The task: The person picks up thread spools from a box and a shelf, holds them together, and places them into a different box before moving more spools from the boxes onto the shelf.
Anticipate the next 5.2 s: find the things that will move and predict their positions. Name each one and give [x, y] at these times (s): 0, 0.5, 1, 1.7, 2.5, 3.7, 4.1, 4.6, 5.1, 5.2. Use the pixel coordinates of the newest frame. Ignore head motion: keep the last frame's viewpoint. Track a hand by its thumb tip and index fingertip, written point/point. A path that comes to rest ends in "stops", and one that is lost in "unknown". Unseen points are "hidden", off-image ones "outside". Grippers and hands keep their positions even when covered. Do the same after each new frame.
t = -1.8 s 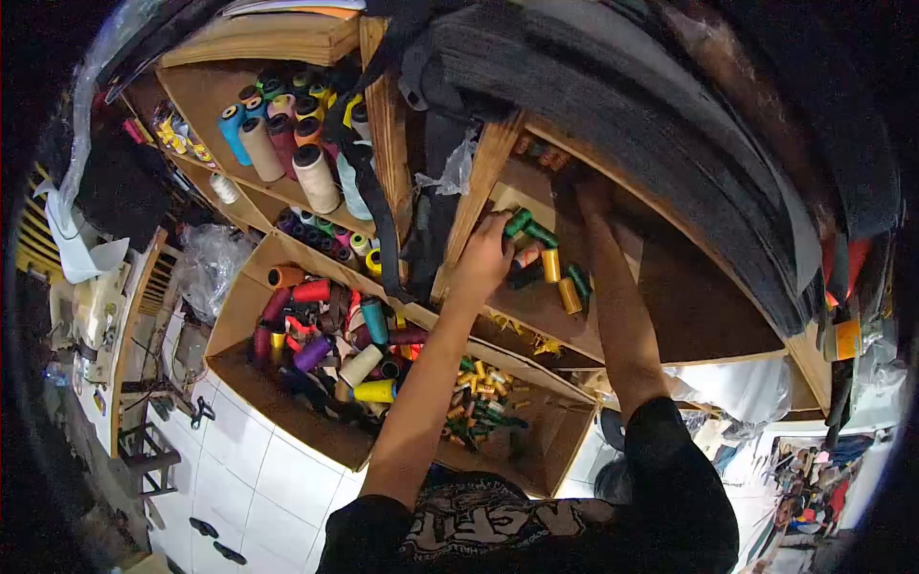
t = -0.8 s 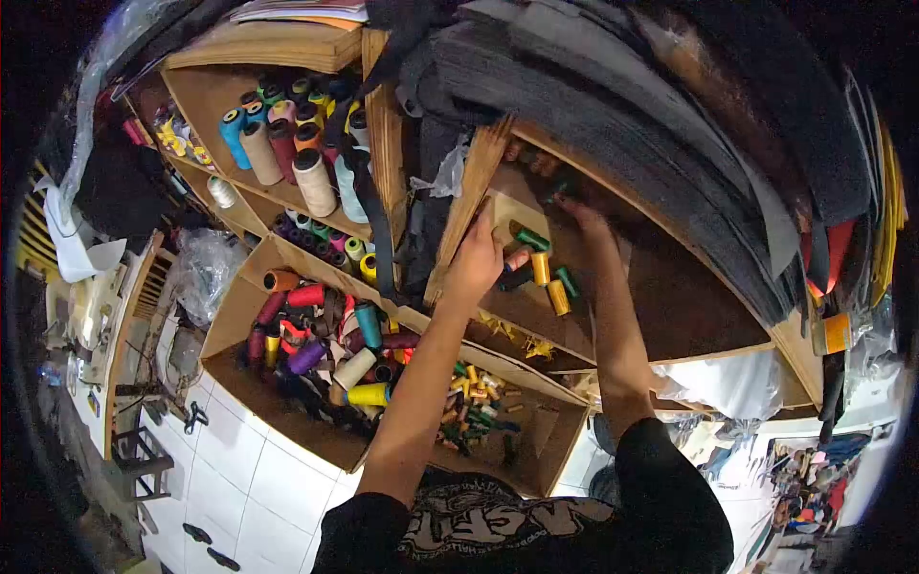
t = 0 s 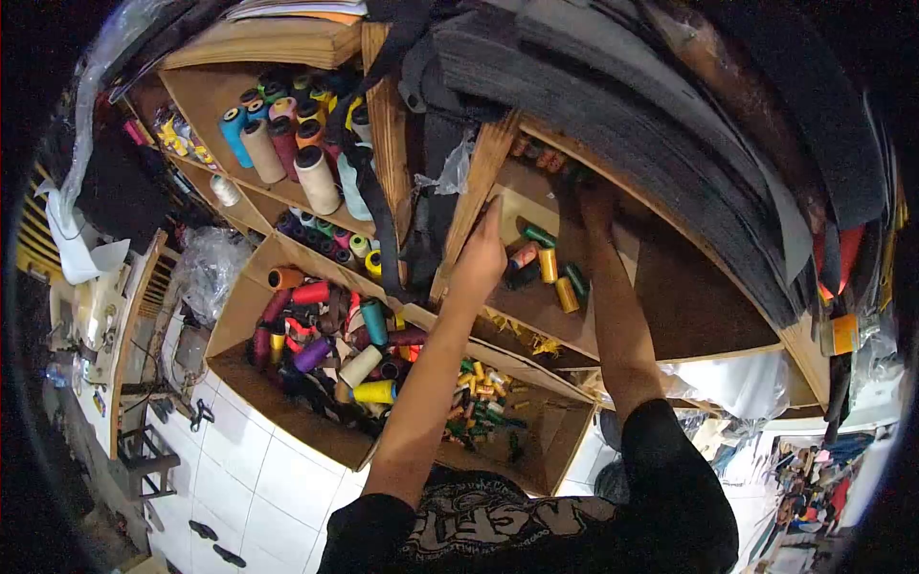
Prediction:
dark green thread spool: [576, 280] [576, 280] [576, 280] [576, 280] [576, 280] [576, 280] [576, 280] [574, 279] [617, 262] [617, 258]

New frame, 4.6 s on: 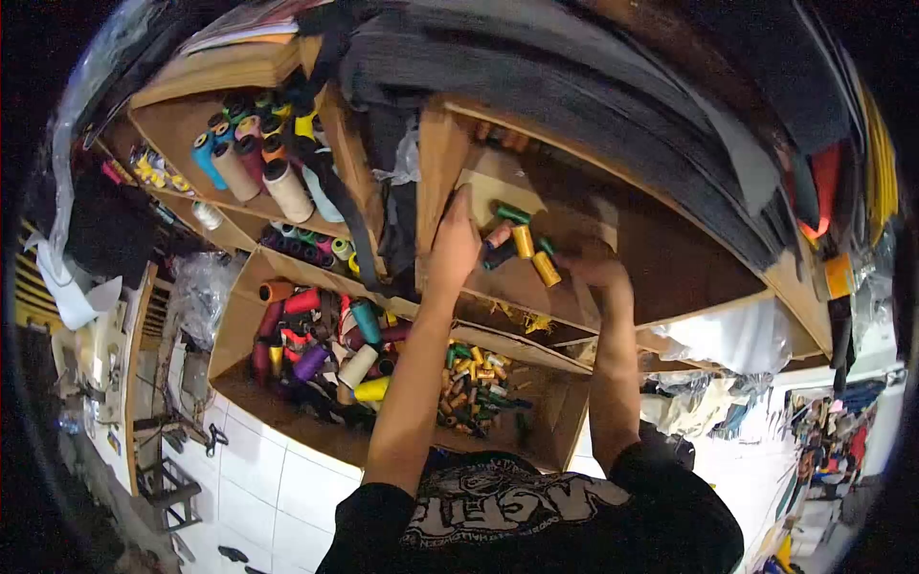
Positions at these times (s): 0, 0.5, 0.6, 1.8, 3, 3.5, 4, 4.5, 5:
green thread spool: [513, 215] [513, 215] [513, 215] [513, 215] [517, 214] [544, 194] [561, 198] hidden hidden
dark green thread spool: [550, 251] [592, 229] [592, 225] hidden hidden hidden hidden hidden hidden
right hand: [556, 254]/[565, 244] [577, 232]/[581, 217] [577, 229]/[583, 214] unknown

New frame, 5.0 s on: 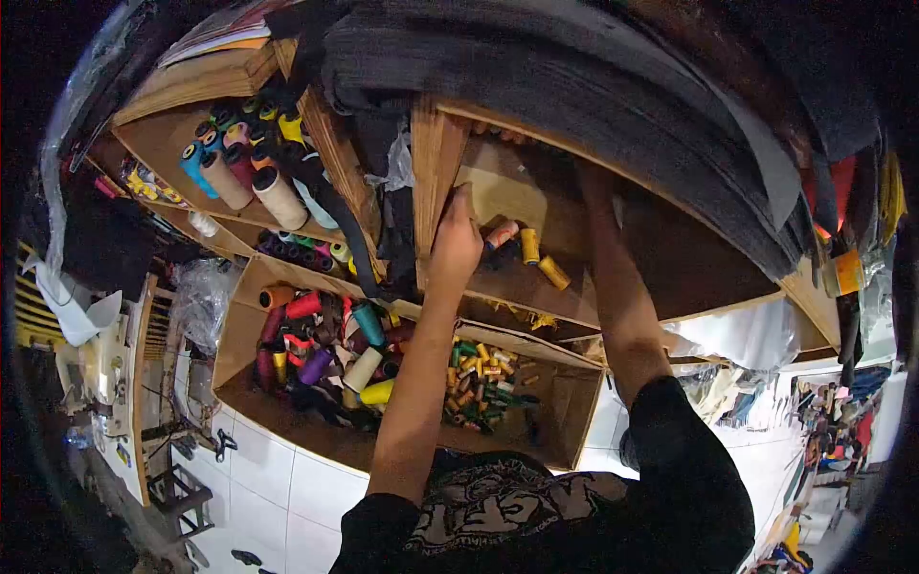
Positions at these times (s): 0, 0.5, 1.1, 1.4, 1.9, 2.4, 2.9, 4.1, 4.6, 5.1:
copper-orange thread spool: [501, 234] [501, 234] [499, 236] [495, 227] [581, 176] hidden hidden hidden hidden hidden
golden yellow thread spool: [530, 245] [530, 245] [530, 245] [530, 245] [530, 245] [530, 245] [530, 245] [567, 201] [588, 195] [613, 189]
right hand: [567, 149]/[579, 140] [569, 150]/[581, 141] [502, 238]/[493, 223] [500, 228]/[487, 213] [593, 167]/[597, 153] [590, 151]/[600, 143] [580, 150]/[592, 146] [578, 202]/[564, 199] [601, 203]/[597, 197] [618, 197]/[610, 183]

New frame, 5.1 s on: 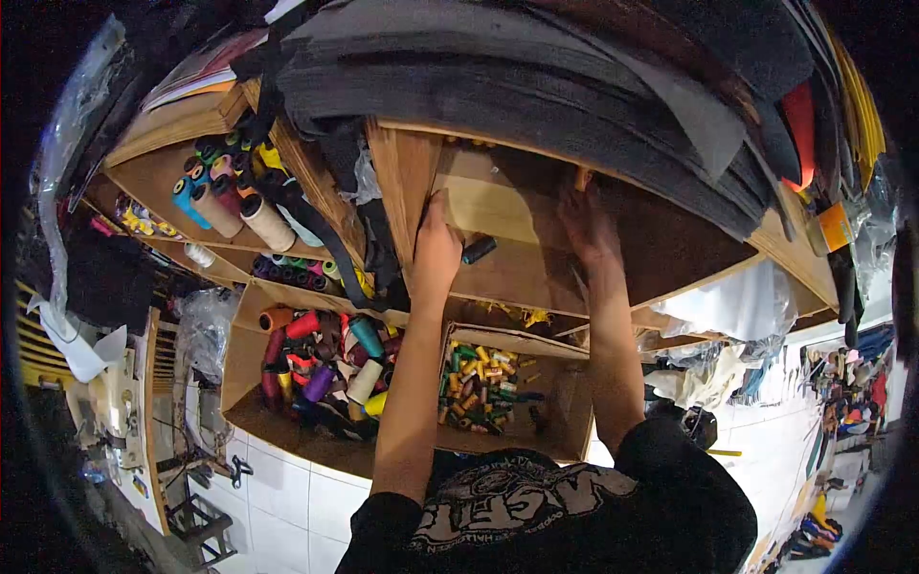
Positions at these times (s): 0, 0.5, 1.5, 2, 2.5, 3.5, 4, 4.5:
golden yellow thread spool: [533, 264] [533, 264] [533, 264] [589, 207] [574, 182] hidden hidden hidden
right hand: [590, 185]/[582, 173] [589, 154]/[592, 152] [591, 168]/[592, 170] [586, 212]/[582, 200] [576, 196]/[574, 185] [454, 148]/[464, 139] [458, 146]/[463, 140] [483, 257]/[471, 239]

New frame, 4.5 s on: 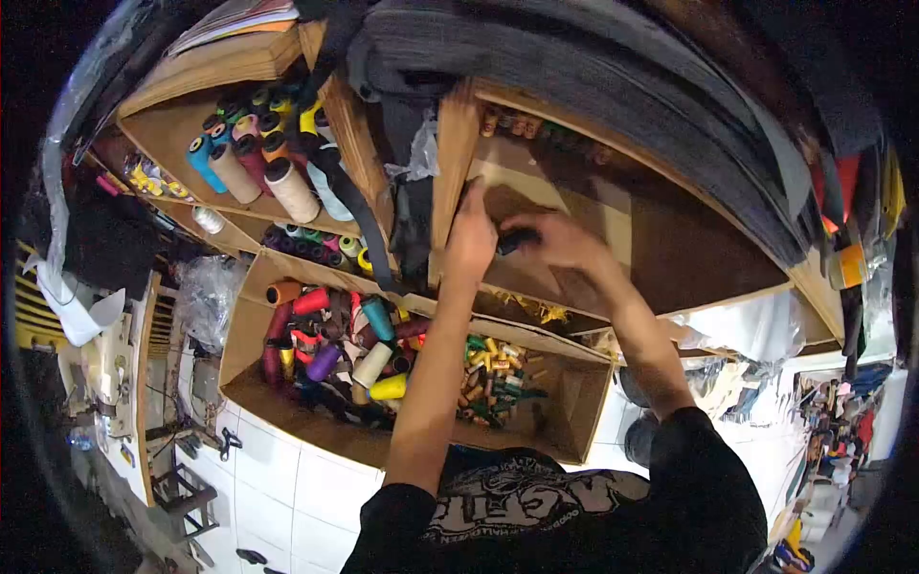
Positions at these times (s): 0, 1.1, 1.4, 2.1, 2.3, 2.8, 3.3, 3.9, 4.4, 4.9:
bunch of small thread spools: hidden hidden hidden hidden hidden [490, 410] [529, 389] [556, 348] [541, 242] [553, 244]
green thread spool: hidden hidden hidden hidden hidden hidden hidden [582, 362] [554, 247] [574, 254]
left hand: [479, 215]/[477, 181] [476, 221]/[476, 177] [477, 220]/[474, 178] [476, 218]/[478, 199] [478, 216]/[482, 188] [477, 215]/[481, 190] [483, 373]/[485, 355] [529, 326]/[539, 305] [541, 226]/[534, 205] [539, 209]/[535, 194]
right hand: [518, 249]/[506, 230] [505, 134]/[515, 122] [500, 140]/[511, 128] [500, 391]/[506, 385] [502, 402]/[514, 383] [480, 417]/[493, 388] [517, 397]/[515, 377] [542, 361]/[557, 329] [537, 250]/[558, 228] [553, 255]/[569, 237]

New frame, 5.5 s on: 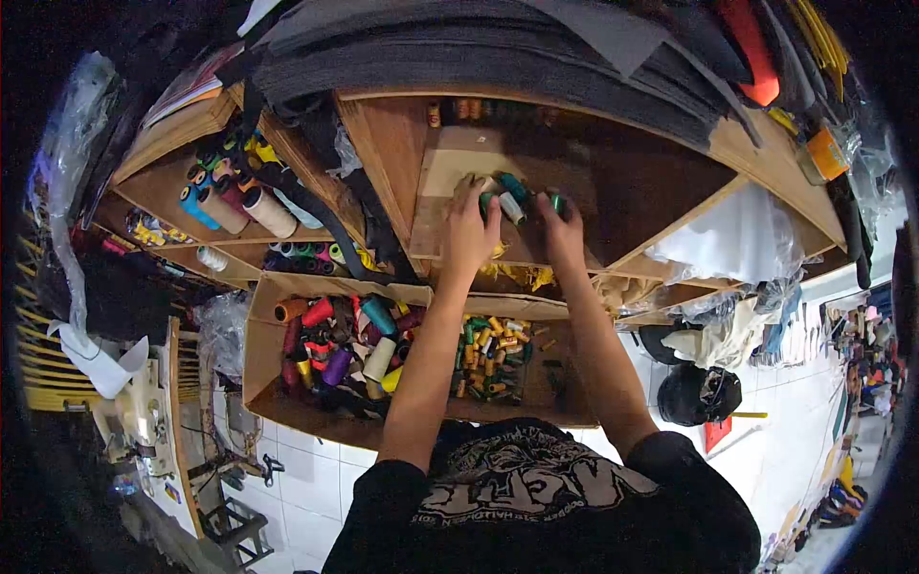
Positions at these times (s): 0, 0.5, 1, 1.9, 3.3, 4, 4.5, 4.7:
bunch of small thread spools: [501, 205] [495, 207] [491, 203] [481, 202] [496, 203] stops
green thread spool: [556, 205] [548, 192] [511, 147] hidden hidden hidden hidden hidden
teal thread spool: [514, 188] [514, 188] hidden hidden [525, 153] hidden hidden hidden
right hand: [545, 197]/[548, 192] [559, 178]/[550, 166] [525, 157]/[515, 157] [459, 132]/[470, 116] [540, 161]/[532, 159] [475, 130]/[484, 116] stops

